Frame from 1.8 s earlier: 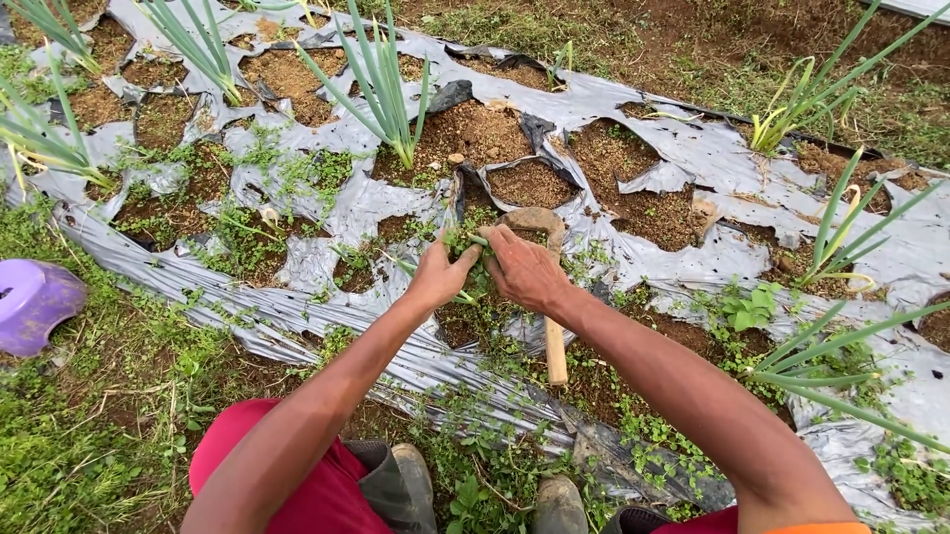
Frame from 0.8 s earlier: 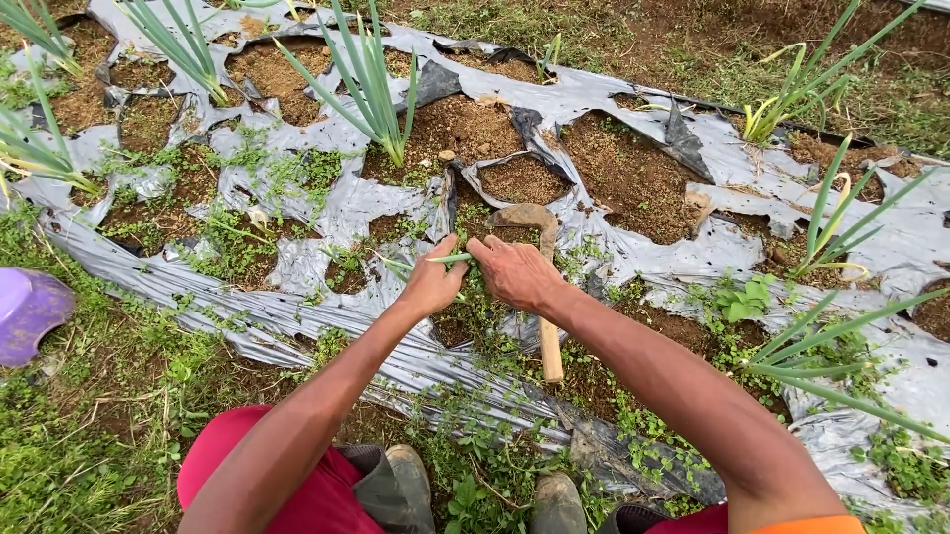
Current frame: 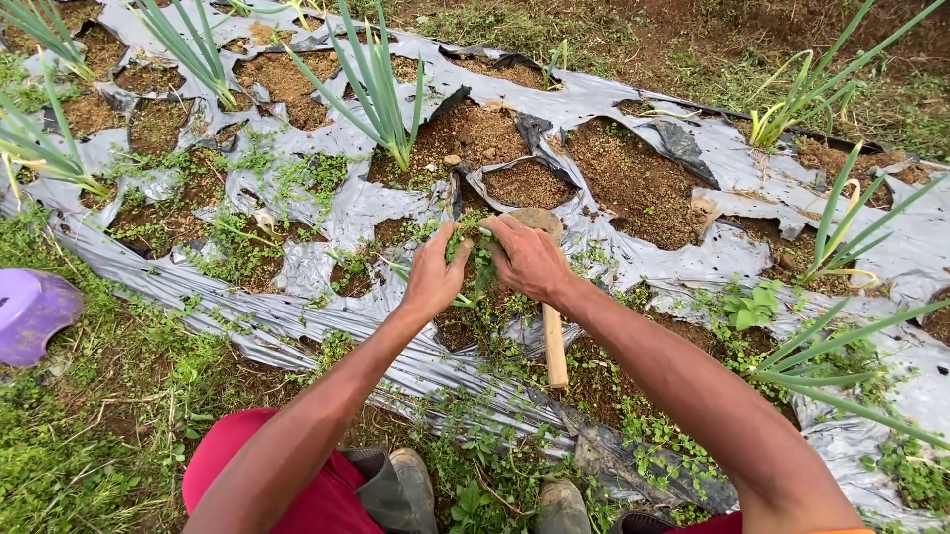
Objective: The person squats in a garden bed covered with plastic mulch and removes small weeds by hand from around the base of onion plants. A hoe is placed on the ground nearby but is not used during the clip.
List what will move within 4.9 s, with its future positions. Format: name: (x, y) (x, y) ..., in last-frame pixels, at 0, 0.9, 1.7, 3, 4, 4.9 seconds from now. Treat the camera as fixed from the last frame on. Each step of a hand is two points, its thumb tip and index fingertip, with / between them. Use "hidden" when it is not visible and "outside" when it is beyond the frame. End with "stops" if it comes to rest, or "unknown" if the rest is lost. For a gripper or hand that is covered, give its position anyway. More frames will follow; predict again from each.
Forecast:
handful of small leafy weeds: (471, 237) (454, 228) (454, 221) (454, 245) (453, 237) (477, 223)
left hand: (470, 244)/(458, 227) (450, 241)/(457, 219) (459, 233)/(441, 213) (456, 241)/(428, 223) (462, 256)/(438, 221) (478, 230)/(448, 217)
right hand: (492, 244)/(479, 230) (473, 240)/(463, 221) (481, 230)/(461, 223) (465, 259)/(459, 233) (496, 249)/(474, 244) (493, 230)/(485, 213)

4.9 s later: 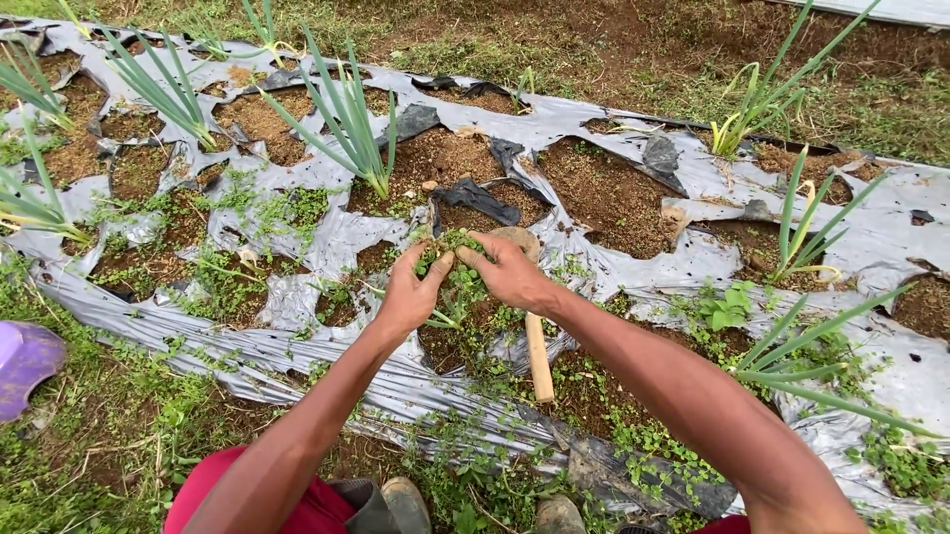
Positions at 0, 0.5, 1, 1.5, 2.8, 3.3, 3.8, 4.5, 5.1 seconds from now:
handful of small leafy weeds: (451, 246) (453, 253) (540, 231) (451, 257) (485, 226) (479, 218) (454, 244) (441, 254) (446, 270)
left hand: (451, 253)/(424, 242) (447, 274)/(431, 230) (456, 285)/(456, 265) (440, 277)/(440, 253) (436, 258)/(438, 253) (435, 252)/(437, 245) (445, 262)/(437, 248) (427, 260)/(423, 258) (441, 282)/(443, 269)
right hand: (468, 252)/(460, 236) (465, 240)/(473, 233) (542, 227)/(550, 220) (431, 261)/(459, 233) (482, 232)/(483, 206) (475, 220)/(469, 207) (457, 254)/(450, 230) (472, 265)/(447, 250) (444, 274)/(458, 259)

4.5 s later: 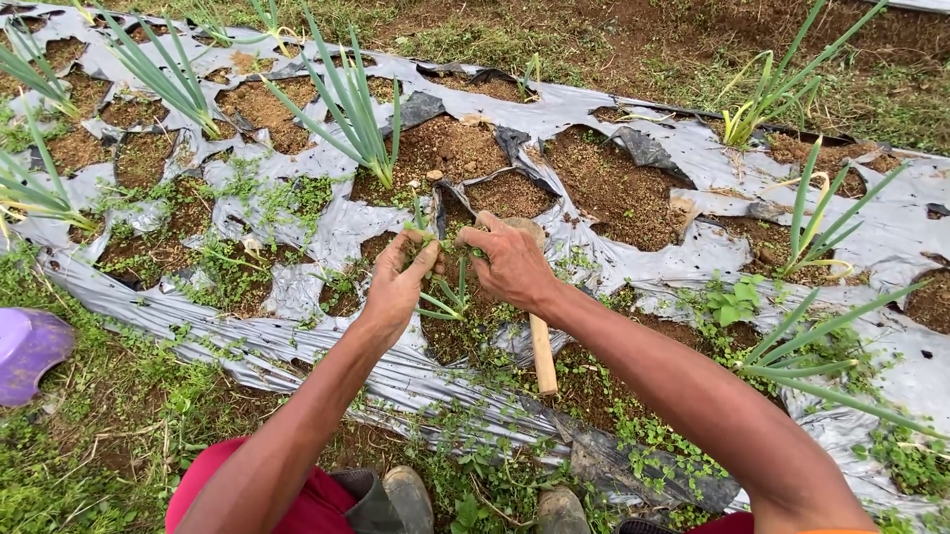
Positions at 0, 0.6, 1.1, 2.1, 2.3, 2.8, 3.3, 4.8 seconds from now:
handful of small leafy weeds: (445, 242) (450, 258) (458, 257) (465, 259) (466, 258) (506, 241) (441, 277) hidden
left hand: (432, 247)/(427, 245) (445, 270)/(447, 256) (457, 273)/(450, 255) (454, 272)/(453, 263) (452, 272)/(452, 266) (450, 275)/(450, 265) (420, 252)/(439, 265) (372, 210)/(370, 203)
right hand: (477, 253)/(452, 237) (449, 262)/(463, 247) (462, 280)/(457, 252) (460, 260)/(456, 255) (457, 265)/(461, 241) (491, 239)/(502, 222) (431, 283)/(433, 263) (619, 248)/(642, 253)

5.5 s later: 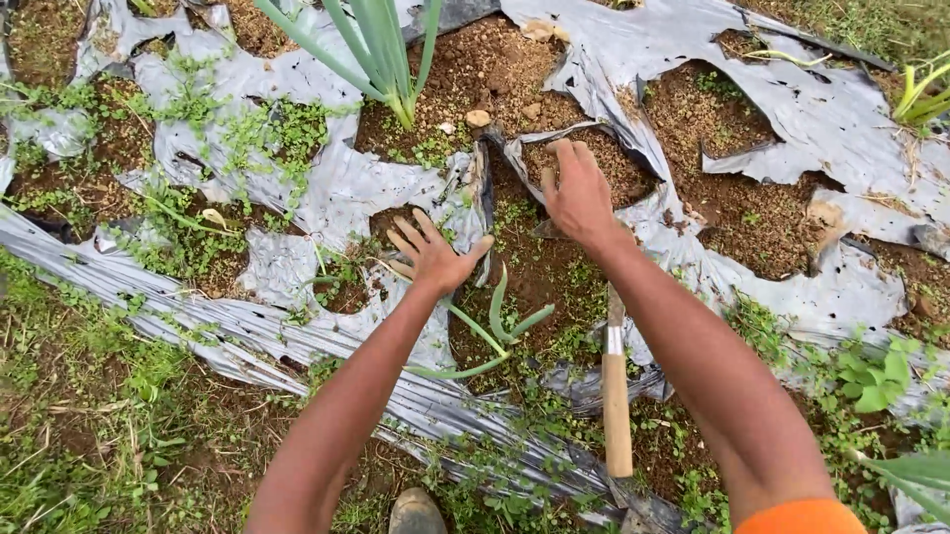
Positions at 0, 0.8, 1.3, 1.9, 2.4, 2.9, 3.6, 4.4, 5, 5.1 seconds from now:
left hand: (493, 233)/(417, 212) (495, 240)/(419, 213) (467, 291)/(418, 250) (379, 316)/(372, 294) (433, 309)/(436, 290) (423, 333)/(431, 322) (397, 348)/(398, 330) (383, 439)/(380, 418) (293, 394)/(284, 376) (278, 390)/(268, 372)
right hand: (552, 173)/(548, 154) (803, 223)/(811, 216) unknown

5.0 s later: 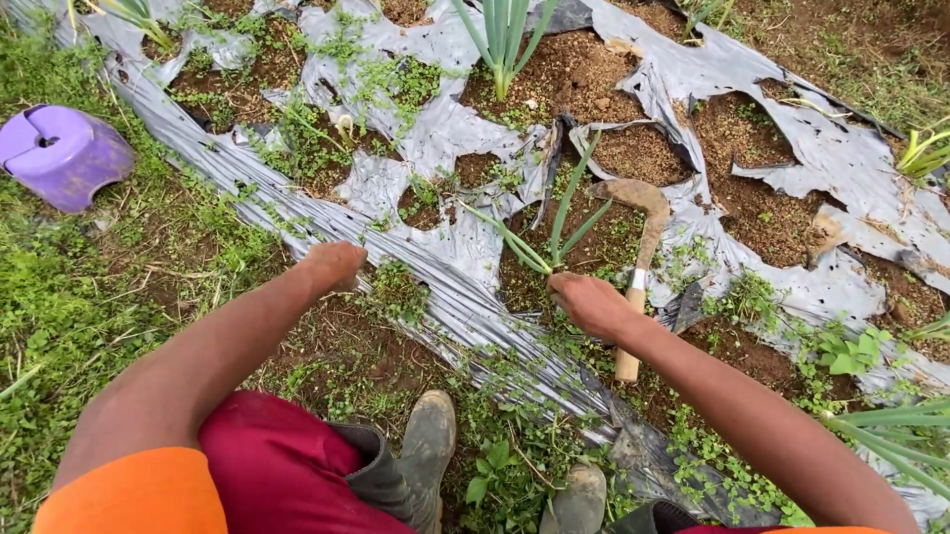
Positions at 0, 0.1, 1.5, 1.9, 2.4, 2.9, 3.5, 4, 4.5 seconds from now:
small dense weed tuft: (395, 289) (395, 289) (395, 289) (351, 325) hidden hidden hidden hidden hidden
left hand: (355, 283)/(349, 268) (343, 278)/(337, 263) (324, 265)/(317, 255) (348, 264)/(341, 257) (291, 317)/(299, 302) (327, 306)/(314, 299) (297, 178)/(296, 175) (313, 144)/(323, 139) (302, 82)/(301, 71)
right hand: (556, 300)/(556, 297) (531, 308)/(526, 297) (396, 302)/(395, 268) (388, 318)/(385, 305) (444, 137)/(453, 137) (430, 104)/(430, 101) (423, 102)/(420, 99) (424, 102)/(421, 99) (427, 103)/(425, 105)

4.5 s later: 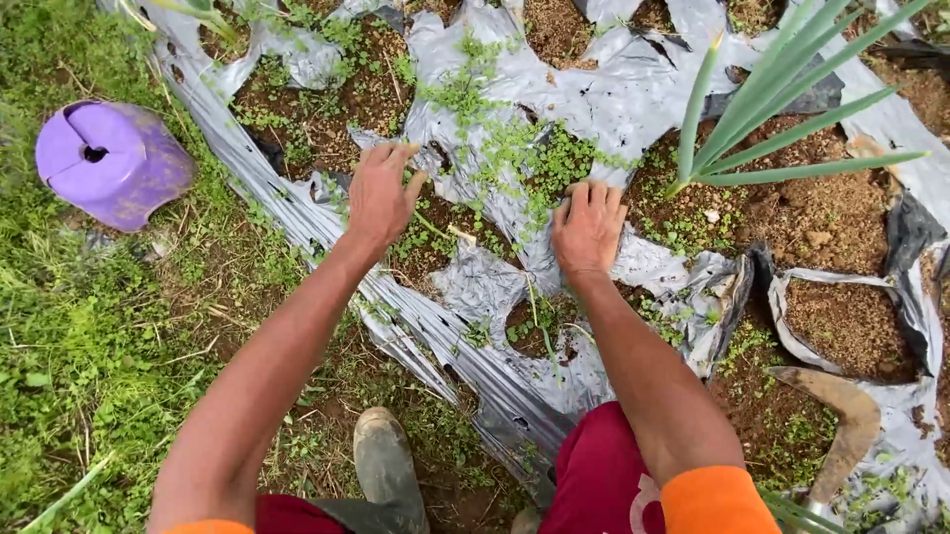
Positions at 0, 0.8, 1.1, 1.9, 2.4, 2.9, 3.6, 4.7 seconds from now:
bunch of sprawling light-green weeds: (468, 86) (481, 73) (476, 85) (485, 66) (478, 72) (469, 81) (585, 156) (539, 147)
left hand: (418, 173)/(418, 154) (475, 95)/(466, 94) (466, 97)/(460, 96) (468, 64)/(466, 39) unknown
right hand: (573, 202)/(570, 203) (573, 206)/(570, 201) (569, 205)/(572, 203) (573, 209)/(571, 205) (573, 211)/(571, 208) (578, 205)/(591, 195) stops

